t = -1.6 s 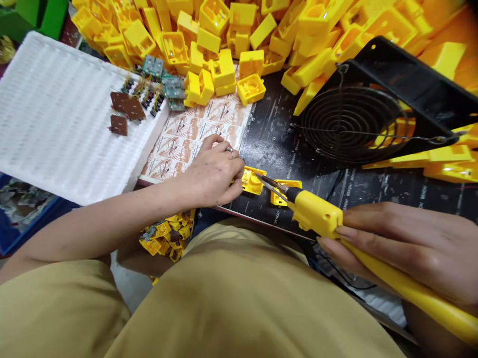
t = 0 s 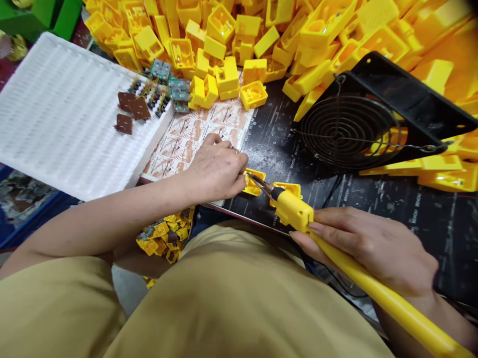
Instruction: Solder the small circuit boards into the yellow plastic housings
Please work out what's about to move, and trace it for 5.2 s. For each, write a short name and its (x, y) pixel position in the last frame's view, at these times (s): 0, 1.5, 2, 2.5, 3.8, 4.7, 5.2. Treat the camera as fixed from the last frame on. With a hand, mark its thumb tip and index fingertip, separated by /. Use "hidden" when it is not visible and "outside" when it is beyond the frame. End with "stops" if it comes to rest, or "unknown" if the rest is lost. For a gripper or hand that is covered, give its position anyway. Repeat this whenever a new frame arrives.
yellow soldering gun: (296, 212) hidden (339, 188) (295, 177) (309, 161) (297, 164) (264, 157)
yellow plastic housing: (254, 182) (252, 182) (252, 187) (255, 198) (243, 181) (243, 181) (261, 188)
yellow plastic housing: (204, 92) (204, 92) (204, 92) (204, 92) (214, 174) (227, 179) (249, 182)
green circuit board with wired buzzer: hidden hidden hidden hidden hidden (151, 57) (204, 138)
left hand: (242, 174)/(234, 173) (242, 174)/(239, 165) (244, 201)/(263, 168) unknown

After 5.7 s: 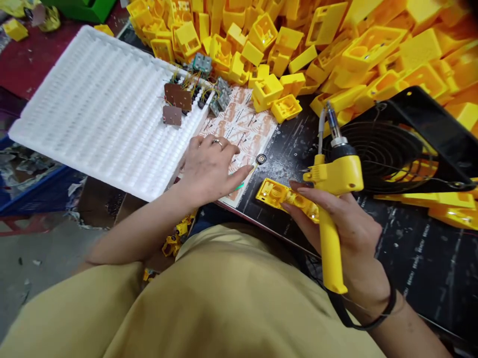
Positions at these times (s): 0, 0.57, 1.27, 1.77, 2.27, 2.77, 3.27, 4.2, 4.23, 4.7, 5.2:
yellow soldering gun: (338, 176) (361, 207) (357, 220) (354, 229) (332, 225) (363, 233) (351, 230) (337, 222) (337, 222) (337, 223) hidden
left hand: (247, 166)/(236, 157) (253, 172)/(254, 157) (248, 169)/(247, 171) (262, 181)/(260, 185) (261, 181)/(260, 184) (260, 183)/(261, 184) (261, 181)/(261, 183) (255, 181)/(257, 183) stops
right hand: (289, 207)/(298, 192) (312, 230)/(322, 227) unknown

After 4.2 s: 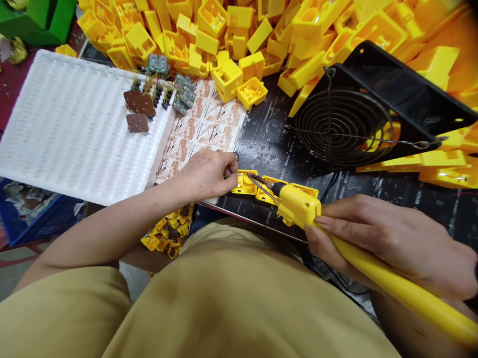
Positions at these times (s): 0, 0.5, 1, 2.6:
yellow soldering gun: (299, 207) (298, 208) hidden (296, 231)

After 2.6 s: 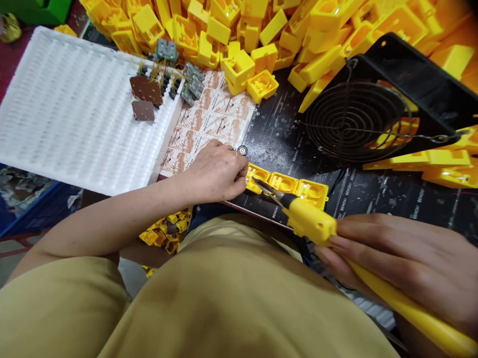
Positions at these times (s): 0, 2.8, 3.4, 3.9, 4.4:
yellow soldering gun: (311, 222) (356, 172) (304, 162) (302, 154) (289, 156)
yellow plastic housing: (283, 185) (283, 185) (278, 183) (248, 182) (248, 182)
yellow plastic housing: (311, 194) (311, 194) (290, 192) (275, 191) (274, 188)
yellow plastic housing: (256, 179) (251, 177) (251, 177) (227, 165) (227, 164)
green circuit board with wired buzzer: hidden (218, 173) (218, 173) (199, 171) (204, 171)
brown-backed circuit board: hidden (204, 77) (214, 107) stops
brown-backed circuit board: hidden (232, 77) (233, 108) stops
left hand: (242, 176)/(238, 178) (220, 91)/(224, 63) (202, 113)/(212, 126) (206, 157)/(216, 149) (204, 153)/(199, 155)
right hand: (308, 245)/(318, 238) (337, 215)/(367, 165) (272, 196)/(275, 180) (263, 199)/(269, 175) (257, 198)/(261, 176)

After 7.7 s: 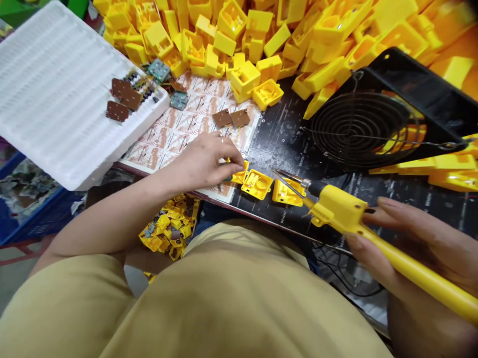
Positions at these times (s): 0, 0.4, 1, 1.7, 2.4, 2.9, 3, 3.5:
yellow soldering gun: (340, 211) (330, 217) (304, 216) (375, 195) (323, 170) (309, 162) (315, 160) (314, 166)
yellow plastic housing: (256, 184) (258, 185) (259, 184) (259, 183) (222, 194) (206, 191) (206, 191) (215, 179)
yellow plastic housing: (288, 191) (288, 191) (288, 191) (288, 191) (287, 190) (270, 185) (273, 182) (273, 191)
yellow plastic housing: (240, 171) hidden hidden hidden (222, 160) stops
brown-backed circuit board: (222, 118) (222, 118) (222, 118) (222, 118) (222, 118) (233, 79) (239, 59) (237, 185)
brown-backed circuit board: (240, 118) (240, 118) (240, 118) (240, 118) (240, 118) (246, 94) (249, 83) (258, 136)
left hand: (241, 165)/(241, 168) (248, 172)/(246, 175) (252, 170)/(245, 172) (253, 170)/(245, 172) (239, 198)/(245, 190) (245, 111)/(248, 104) (257, 83)/(260, 69) (227, 182)/(233, 176)
right hand: (340, 233)/(380, 199) (335, 238)/(352, 245) (312, 239)/(324, 241) (332, 231)/(356, 194) (289, 205)/(291, 191) (272, 200)/(277, 181) (276, 199)/(280, 179) (280, 207)/(283, 186)

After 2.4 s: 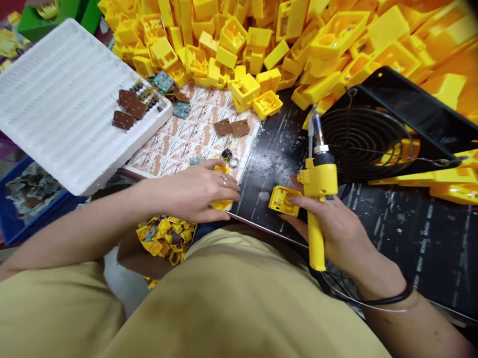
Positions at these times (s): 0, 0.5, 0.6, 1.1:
yellow soldering gun: (320, 181) (306, 173) (311, 171) (310, 177)
yellow plastic housing: (221, 202) (205, 199) (205, 199) (214, 187)
yellow plastic housing: (285, 200) (268, 194) (271, 192) (271, 201)
brown-backed circuit board: (223, 127) (232, 95) (236, 78) (235, 195)
brown-backed circuit board: (240, 128) (245, 106) (247, 98) (255, 147)
left hand: (237, 208)/(244, 199) (244, 122)/(246, 115) (254, 100)/(256, 86) (226, 191)/(231, 186)
right hand: (287, 215)/(289, 201) (271, 209)/(274, 191) (274, 208)/(277, 189) (278, 216)/(281, 197)

